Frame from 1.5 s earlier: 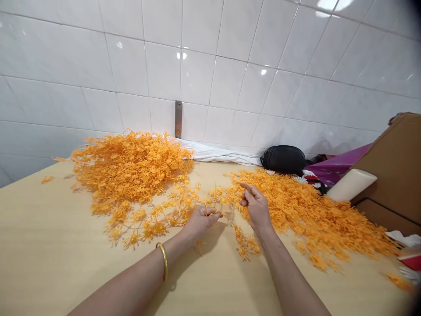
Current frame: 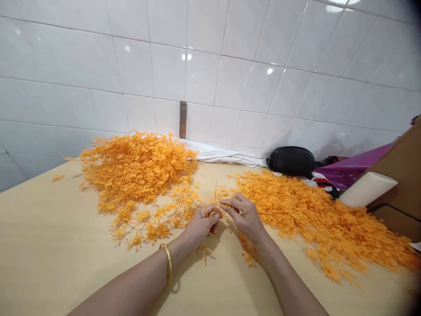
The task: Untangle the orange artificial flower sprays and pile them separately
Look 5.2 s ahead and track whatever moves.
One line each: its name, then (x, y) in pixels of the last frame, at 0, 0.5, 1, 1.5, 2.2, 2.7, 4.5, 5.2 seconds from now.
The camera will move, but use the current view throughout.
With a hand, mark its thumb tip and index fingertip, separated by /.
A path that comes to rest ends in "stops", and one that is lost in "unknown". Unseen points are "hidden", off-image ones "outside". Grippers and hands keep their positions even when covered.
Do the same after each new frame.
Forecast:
left hand: (224, 214)/(222, 220) (226, 210)/(219, 219) (219, 217)/(215, 224) (222, 212)/(217, 219) (223, 222)/(204, 225) (226, 193)/(224, 199) (220, 211)/(218, 218) (217, 206)/(217, 214)

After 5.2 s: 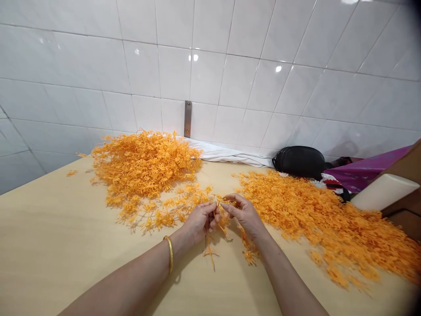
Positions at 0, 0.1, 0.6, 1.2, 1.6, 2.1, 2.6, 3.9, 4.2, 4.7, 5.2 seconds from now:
orange artificial flower spray: (216, 221) (216, 221) (216, 223) (216, 223) (216, 222) (216, 223) (218, 218) (211, 228) (210, 226) (210, 229) (211, 236)
orange artificial flower spray: (158, 215) (158, 215) (158, 215) (158, 215) (158, 215) (158, 215) (158, 215) (154, 222) (151, 222) (147, 224) (136, 227)
left hand: (218, 203)/(218, 211) (219, 204)/(219, 212) (224, 209)/(218, 221) (222, 207)/(218, 219) (222, 205)/(217, 211) (222, 201)/(222, 211) (223, 201)/(224, 210) (216, 194)/(215, 192) (216, 188)/(214, 187) (219, 189)/(219, 185) (228, 196)/(222, 199)
right hand: (226, 204)/(226, 199) (224, 203)/(226, 205) (259, 189)/(261, 197) (225, 204)/(228, 204) (231, 197)/(236, 204) (223, 205)/(229, 212) (228, 204)/(230, 206) (224, 199)/(226, 208) (221, 210)/(227, 217) (241, 193)/(237, 196) (228, 201)/(231, 213)

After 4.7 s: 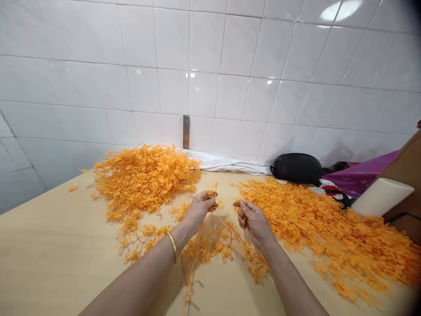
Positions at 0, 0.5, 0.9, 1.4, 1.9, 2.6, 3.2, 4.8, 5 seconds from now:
orange artificial flower spray: (209, 241) (211, 249) (196, 245) (207, 251) (206, 254) (199, 255) (189, 258) (222, 245) (217, 268)
orange artificial flower spray: (146, 239) (135, 243) (135, 243) (135, 243) (135, 243) (127, 242) hidden hidden (157, 236)
left hand: (218, 200)/(217, 196) (226, 207)/(221, 210) (210, 196)/(209, 199) (231, 218)/(227, 221) (232, 224)/(229, 227) (221, 207)/(220, 209) (211, 205)/(205, 215) (182, 222)/(186, 225) (218, 228)/(221, 244)
right hand: (239, 203)/(235, 206) (226, 212)/(230, 223) (226, 215)/(226, 216) (227, 208)/(227, 212) (235, 205)/(233, 208) (249, 215)/(254, 204) (239, 241)/(238, 223) (251, 229)/(251, 228) (245, 228)/(244, 230)

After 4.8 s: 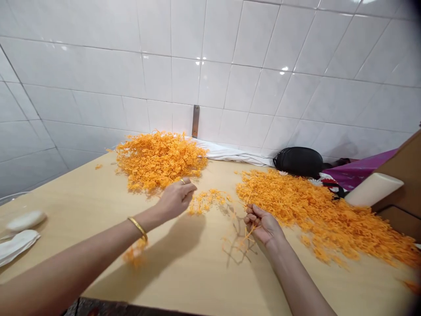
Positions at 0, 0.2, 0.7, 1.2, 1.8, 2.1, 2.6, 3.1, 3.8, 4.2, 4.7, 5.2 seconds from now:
orange artificial flower spray: (227, 215) (222, 230) (213, 223) (210, 217) (211, 216) (212, 215) (213, 215) (214, 216) (215, 218) (214, 219) (215, 220) (212, 222)
left hand: (196, 194)/(199, 198) (225, 201)/(227, 213) (224, 194)/(228, 193) (221, 191)/(217, 195) (223, 194)/(220, 195) (220, 192)/(217, 194) (221, 192)/(218, 197) (216, 189)/(217, 193) (220, 192)/(220, 198) (222, 192)/(223, 201) (224, 191)/(225, 200) (222, 194)/(222, 204)
right hand: (251, 206)/(252, 205) (246, 204)/(246, 205) (277, 183)/(275, 188) (226, 186)/(225, 179) (224, 190)/(228, 189) (223, 191)/(224, 196) (222, 193)/(225, 199) (225, 190)/(229, 197) (229, 193)/(231, 189) (225, 188)/(229, 196) (229, 186)/(231, 193) (250, 184)/(253, 190)

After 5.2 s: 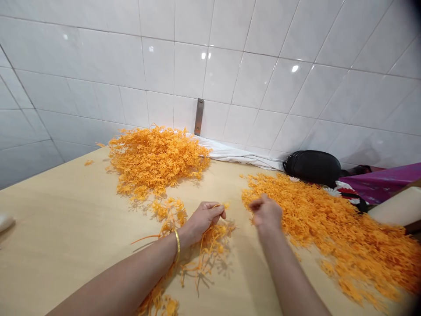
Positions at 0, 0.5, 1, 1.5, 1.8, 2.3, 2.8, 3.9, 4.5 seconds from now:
orange artificial flower spray: (212, 241) (215, 241) (216, 244) (199, 218) (195, 161) outside (212, 232) (215, 237) (216, 231)
orange artificial flower spray: (169, 212) (169, 212) (169, 212) (175, 223) (179, 230) (178, 197) stops
left hand: (225, 205)/(225, 217) (227, 208)/(230, 213) (226, 206)/(227, 216) (210, 168)/(213, 171) (176, 128)/(189, 130) (187, 275)/(185, 288) (220, 200)/(217, 197) (232, 211)/(224, 215) (220, 202)/(218, 205)
right hand: (259, 194)/(263, 202) (240, 196)/(238, 196) (252, 191)/(250, 198) (251, 195)/(253, 198) (247, 200)/(247, 200) (250, 199)/(254, 193) (260, 193)/(254, 190) (234, 198)/(234, 207) (252, 193)/(253, 191)

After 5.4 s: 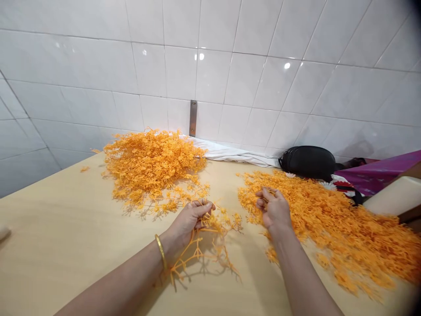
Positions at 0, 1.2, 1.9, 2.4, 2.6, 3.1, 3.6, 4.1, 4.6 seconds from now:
orange artificial flower spray: (210, 235) (205, 255) (202, 222) (200, 223) (200, 226) (200, 228) (187, 239) (170, 253) (174, 261)
left hand: (215, 207)/(214, 211) (221, 220)/(219, 224) (213, 187)/(210, 189) (209, 191)/(206, 192) (215, 199)/(212, 198) (212, 194)/(211, 198) unknown
right hand: (260, 187)/(264, 190) (258, 187)/(259, 200) (217, 190)/(221, 201) (226, 193)/(226, 193) (212, 201)/(212, 200) (213, 200)/(216, 204) (272, 226)/(269, 226) (252, 265)/(250, 249) (244, 274)/(240, 277)

